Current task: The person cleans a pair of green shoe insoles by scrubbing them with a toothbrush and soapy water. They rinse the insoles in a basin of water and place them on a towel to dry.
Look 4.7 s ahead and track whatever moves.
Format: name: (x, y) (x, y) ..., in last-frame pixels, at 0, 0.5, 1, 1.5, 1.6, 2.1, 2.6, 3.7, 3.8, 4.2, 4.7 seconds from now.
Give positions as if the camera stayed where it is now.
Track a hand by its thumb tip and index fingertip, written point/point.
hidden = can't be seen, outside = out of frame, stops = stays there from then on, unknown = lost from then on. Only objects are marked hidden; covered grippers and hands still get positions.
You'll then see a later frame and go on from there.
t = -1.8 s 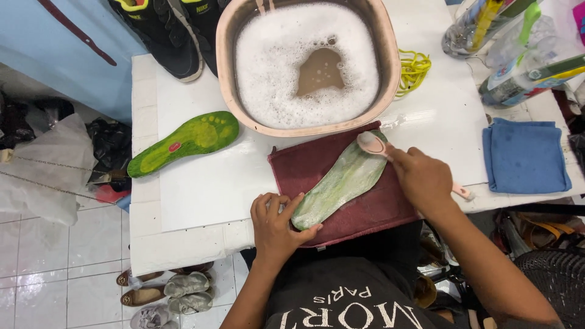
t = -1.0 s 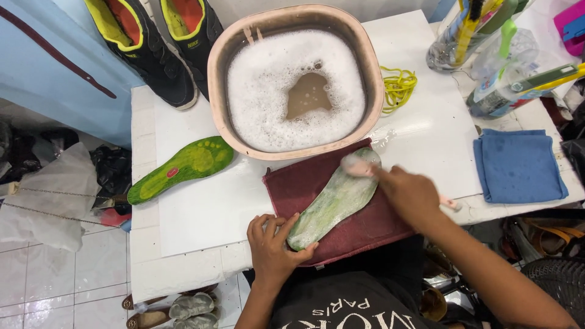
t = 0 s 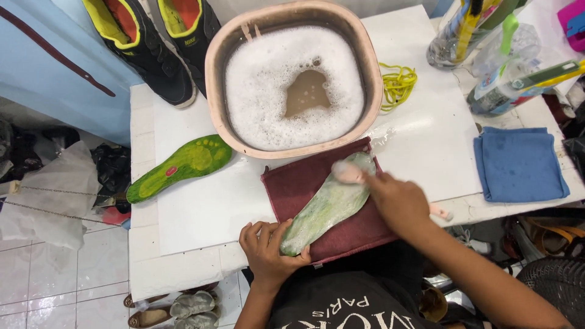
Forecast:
green shoe insole: (329, 204) (321, 208) (322, 204) (363, 193) (368, 156) (301, 12) (279, 5) (237, 20) (227, 21) (229, 21) (278, 66)
pink scrubbing brush: (388, 189) (428, 180) (439, 171) (425, 172) stops
left hand: (308, 242)/(289, 222) (294, 245)/(277, 221) (294, 234)/(279, 206) (328, 203)/(327, 192) (323, 173)/(319, 158) (296, 33)/(287, 26) (279, 19)/(270, 11) (244, 39)/(241, 43) (239, 39)/(236, 42) (241, 37)/(237, 36) (252, 47)/(244, 40)
right hand: (372, 188)/(363, 171) (419, 178)/(420, 162) (428, 176)/(436, 157) (426, 178)/(433, 163) (425, 178)/(432, 163) (427, 184)/(434, 166) (426, 184)/(430, 166) outside (277, 0)/outside (284, 65)/(286, 45) (309, 95)/(310, 83)

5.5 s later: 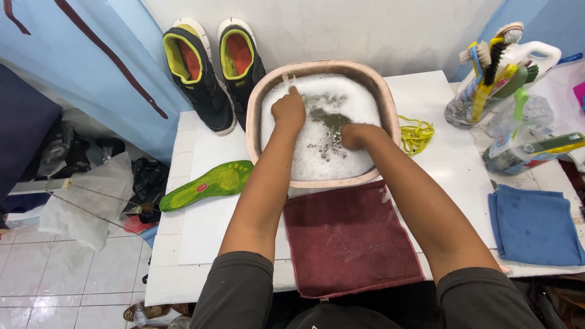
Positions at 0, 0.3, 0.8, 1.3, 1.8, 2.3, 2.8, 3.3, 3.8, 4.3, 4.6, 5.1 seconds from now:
green shoe insole: (331, 121) (331, 120) (320, 111) (351, 147) (352, 152) (352, 152) (358, 153) (319, 126) (319, 113) (352, 91) (344, 70) (332, 64)
left hand: (298, 106)/(295, 103) (291, 103)/(288, 99) (286, 104)/(282, 93) (305, 107)/(301, 102) (296, 91)/(295, 92) (317, 98)/(318, 100) (312, 122)/(311, 122) (310, 103)/(308, 104) (306, 101)/(302, 108) (298, 102)/(294, 109) (296, 103)/(299, 105) (310, 74)/(307, 63)
right hand: (350, 140)/(349, 142) (341, 133)/(343, 127) (339, 127)/(334, 112) (335, 133)/(337, 126) (338, 90)/(346, 82) (319, 123)/(315, 122) (326, 146)/(336, 140) (325, 132)/(329, 122) (338, 116)/(335, 108) (354, 79)/(357, 74) (363, 53)/(368, 52) (355, 79)/(359, 75)

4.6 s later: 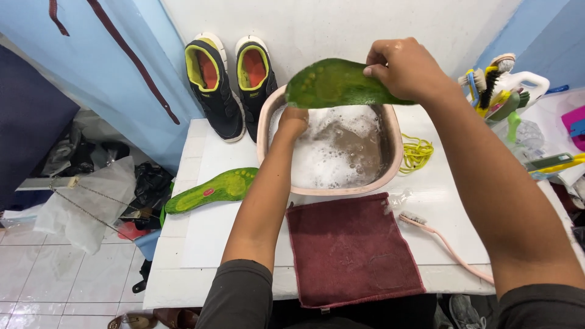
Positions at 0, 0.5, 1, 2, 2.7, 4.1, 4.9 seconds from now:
green shoe insole: (352, 85) (340, 80) (328, 94) (283, 63) (299, 69) (319, 71) (308, 70)
left hand: (302, 116)/(304, 118) (319, 88)/(315, 78) (322, 81)/(311, 84) (270, 75)/(251, 64) (288, 76)/(277, 71) (309, 73)/(300, 87) (300, 72)/(296, 77)
right hand: (368, 72)/(373, 71) (359, 96)/(363, 92) (332, 117)/(334, 105) (326, 98)/(324, 98) (340, 122)/(342, 125) outside (350, 107)/(344, 114)

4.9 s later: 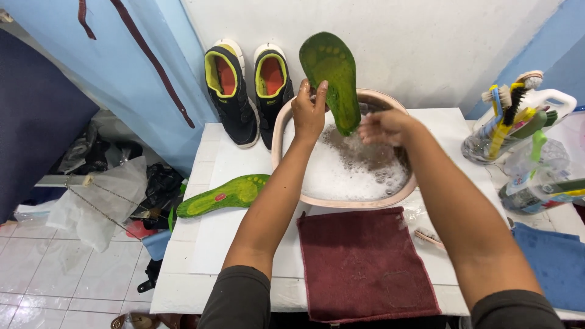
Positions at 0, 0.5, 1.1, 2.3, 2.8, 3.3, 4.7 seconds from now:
green shoe insole: (333, 81) (347, 81) (340, 83) (351, 91) (384, 106) (382, 95) (299, 72)
left hand: (322, 83)/(317, 86) (337, 83)/(333, 89) (331, 84)/(324, 93) (340, 80)/(312, 74) (309, 86)/(313, 81) (337, 91)/(331, 80) (284, 77)/(271, 67)

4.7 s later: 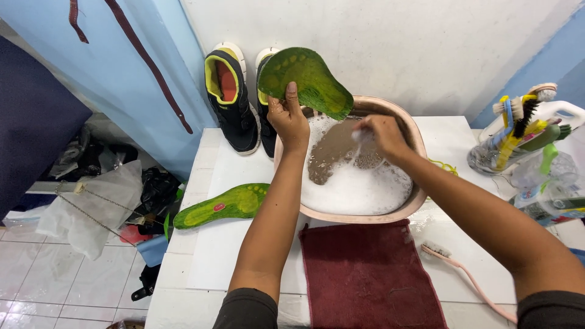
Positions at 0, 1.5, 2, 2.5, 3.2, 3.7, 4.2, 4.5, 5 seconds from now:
green shoe insole: (306, 83) (322, 93) (312, 78) (318, 83) (317, 82) (317, 86) (341, 94) (325, 85) (341, 96)
left hand: (290, 88)/(277, 77) (304, 94)/(292, 81) (297, 90)/(296, 105) (302, 92)/(291, 82) (304, 90)/(291, 82) (301, 91)/(293, 87) (326, 95)/(319, 101) (310, 91)/(298, 81) (324, 96)/(317, 92)
right hand: (361, 126)/(351, 132) (357, 131)/(362, 135) (382, 77)/(379, 92) (368, 130)/(367, 137) (373, 91)/(368, 97) (378, 106)/(369, 115) (373, 41)/(359, 41) (379, 131)/(375, 139) (361, 61)/(352, 73)

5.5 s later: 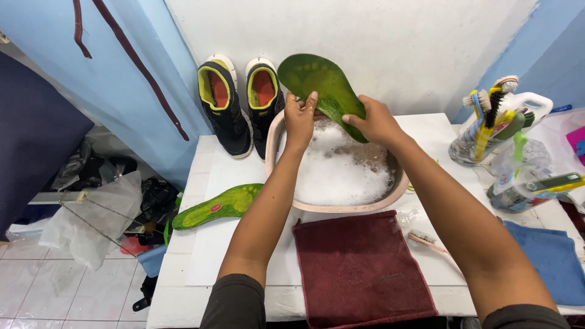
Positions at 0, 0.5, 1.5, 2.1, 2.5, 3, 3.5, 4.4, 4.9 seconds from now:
green shoe insole: (327, 94) (344, 117) (386, 103) (345, 173) (344, 271) (343, 268) (349, 263) (347, 264) (344, 263)
pink scrubbing brush: (443, 250) (443, 250) (443, 250) (443, 250) (443, 250) (460, 244) (409, 236) (404, 231) (391, 240)
left hand: (311, 97)/(302, 90) (294, 90)/(302, 101) (353, 104)/(350, 116) (336, 160)/(328, 170) (346, 249)/(329, 260) (350, 261)/(337, 238) (357, 290)/(342, 237) (354, 293)/(339, 237) (349, 290)/(329, 248)
right hand: (345, 118)/(352, 108) (365, 136)/(370, 118) (379, 137)/(377, 117) (379, 202)/(376, 189) (454, 269)/(461, 254) (457, 266)/(459, 260) (407, 278)/(403, 270) (397, 261)/(390, 255) (389, 265)/(383, 258)

